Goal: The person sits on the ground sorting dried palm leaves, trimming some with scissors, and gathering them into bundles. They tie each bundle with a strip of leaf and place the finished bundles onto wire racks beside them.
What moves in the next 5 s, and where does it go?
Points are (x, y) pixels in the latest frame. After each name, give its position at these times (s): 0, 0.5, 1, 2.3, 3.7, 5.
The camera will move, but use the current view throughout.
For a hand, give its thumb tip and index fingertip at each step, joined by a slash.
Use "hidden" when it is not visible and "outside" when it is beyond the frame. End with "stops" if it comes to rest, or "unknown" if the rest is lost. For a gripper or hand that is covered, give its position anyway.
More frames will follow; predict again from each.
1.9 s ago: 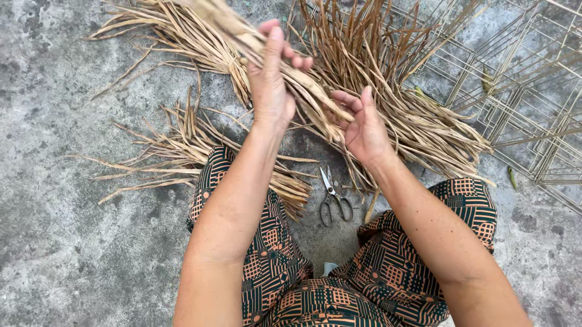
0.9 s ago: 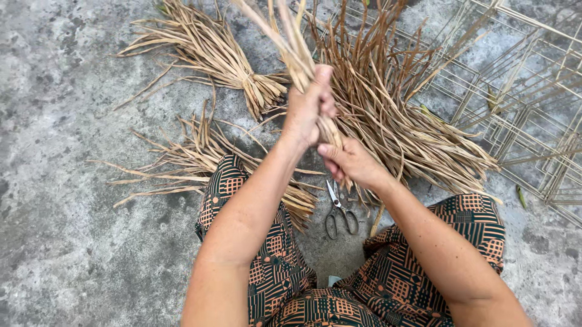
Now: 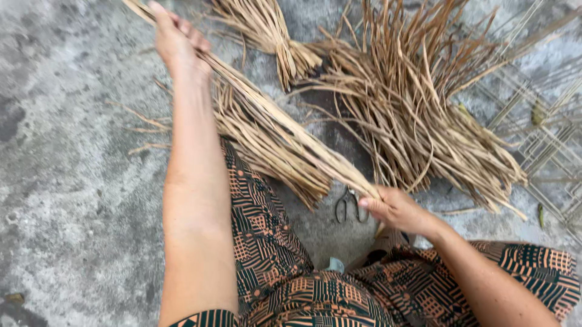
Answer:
handful of dried palm leaves: (255, 100) (255, 113) (251, 138) hidden hidden hidden
handful of dried palm leaves: hidden hidden hidden (414, 122) (520, 65) (334, 21)
right hand: (362, 203)/(369, 210) (302, 162)/(312, 158) (296, 181)/(306, 160) (407, 151)/(408, 150) (502, 77)/(501, 75) (449, 82)/(409, 80)

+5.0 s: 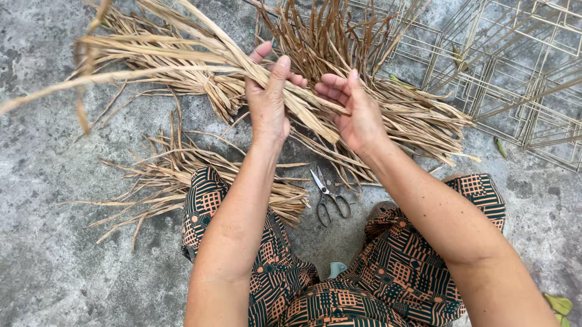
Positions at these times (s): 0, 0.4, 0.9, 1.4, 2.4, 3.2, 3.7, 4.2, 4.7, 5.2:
handful of dried palm leaves: (232, 56) (222, 46) (233, 48) (218, 54) (238, 59) (233, 55) (208, 111) (179, 179) (219, 181) hidden
left hand: (284, 61)/(270, 46) (274, 56)/(271, 34) (284, 60)/(282, 38) (250, 53)/(256, 40) (280, 66)/(290, 66) (262, 55)/(275, 66) (155, 76)/(181, 97) (113, 155)/(120, 161) (231, 202)/(210, 169) (256, 214)/(271, 165)
right hand: (357, 71)/(325, 80) (347, 78)/(338, 74) (312, 117)/(315, 109) (317, 121)/(320, 117) (324, 77)/(304, 88) (301, 124)/(305, 130) (285, 155)/(295, 158) (273, 193)/(283, 187) (271, 205)/(280, 198) (273, 202)/(286, 194)

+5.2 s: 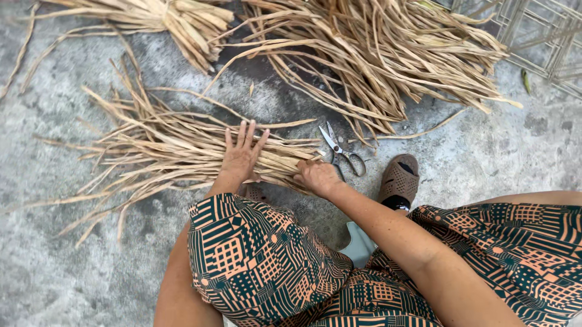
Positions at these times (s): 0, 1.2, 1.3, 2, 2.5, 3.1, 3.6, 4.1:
handful of dried palm leaves: hidden (344, 70) (344, 73) outside outside outside outside outside
left hand: (260, 183)/(270, 124) (261, 185)/(266, 138) (261, 185)/(266, 138) (253, 125)/(240, 81) (424, 107)/(406, 54) outside (343, 15)/outside (369, 52)/(367, 70)
right hand: (283, 174)/(296, 161) (332, 110)/(342, 86) (333, 102)/(337, 93) outside outside outside/(352, 15) (410, 3)/(352, 14) (382, 35)/(343, 30)

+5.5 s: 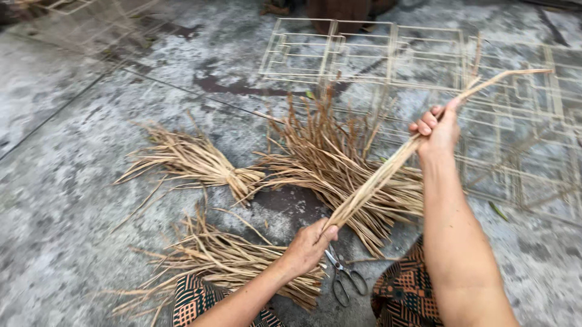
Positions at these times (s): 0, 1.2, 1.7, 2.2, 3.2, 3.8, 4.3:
handful of dried palm leaves: (400, 159) (251, 154) (210, 213) (231, 258) hidden hidden hidden
left hand: (334, 226)/(331, 236) (271, 165)/(274, 154) (122, 177)/(135, 182) unknown
right hand: (462, 93)/(434, 106) (292, 205)/(295, 214) (285, 234)/(296, 231) (282, 273)/(291, 267) (284, 319)/(284, 306) (302, 311)/(302, 303) (392, 264)/(386, 247)

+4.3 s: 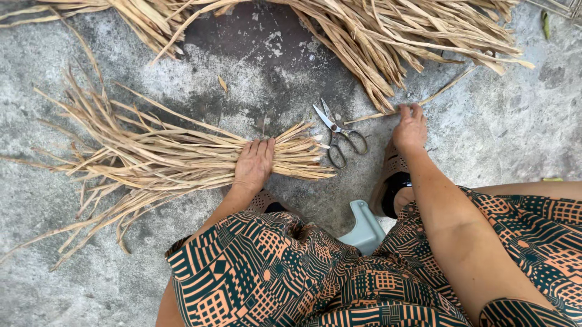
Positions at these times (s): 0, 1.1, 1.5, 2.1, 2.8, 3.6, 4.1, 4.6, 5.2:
large bundle of dried palm leaves: (195, 159) (197, 168) (162, 198) (150, 189) (166, 199) (166, 206) (175, 207) (181, 174) (189, 165)
single dried leaf strip: hidden hidden hidden (349, 78) (320, 122) (312, 116) (312, 104) (321, 109) (321, 109)
left hand: (272, 152)/(275, 127) (252, 139)/(234, 115) (188, 150)/(165, 123) (174, 161)/(146, 134) (189, 163)/(158, 129) (198, 169)/(164, 132) (211, 163)/(185, 131) (255, 134)/(233, 108) (280, 151)/(235, 96)
right hand: (400, 119)/(396, 96) (383, 116)/(387, 105) (353, 103)/(351, 74) (349, 94)/(355, 85) (311, 109)/(325, 93) (298, 106)/(306, 94) (306, 96)/(311, 93) (335, 85)/(338, 80) (265, 77)/(262, 63)

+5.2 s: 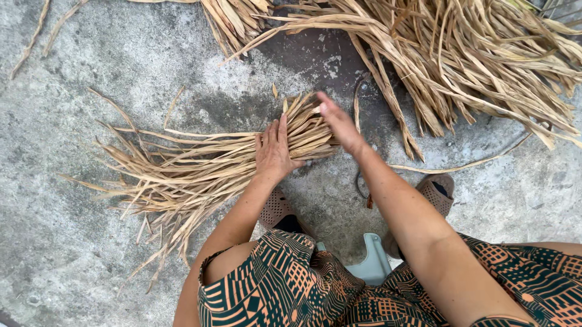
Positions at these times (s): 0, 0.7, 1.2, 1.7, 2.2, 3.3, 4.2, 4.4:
large bundle of dried palm leaves: (227, 159) (227, 161) (225, 159) (228, 160) (226, 158) outside (335, 247) (341, 268)
single dried leaf strip: (358, 132) (358, 132) (359, 141) (362, 139) (383, 134) hidden (437, 309) (418, 280)
left hand: (310, 166)/(283, 105) (303, 162)/(289, 116) (301, 160)/(286, 109) (292, 145)/(293, 114) (293, 145)/(291, 115) outside/(394, 281) (443, 252)/(473, 196) (459, 281)/(507, 219)
right hand: (318, 95)/(316, 81) (306, 94)/(304, 81) (357, 117)/(369, 116) (352, 135)/(361, 133) (382, 131)/(368, 130) (394, 239)/(381, 234) outside outside/(443, 325)

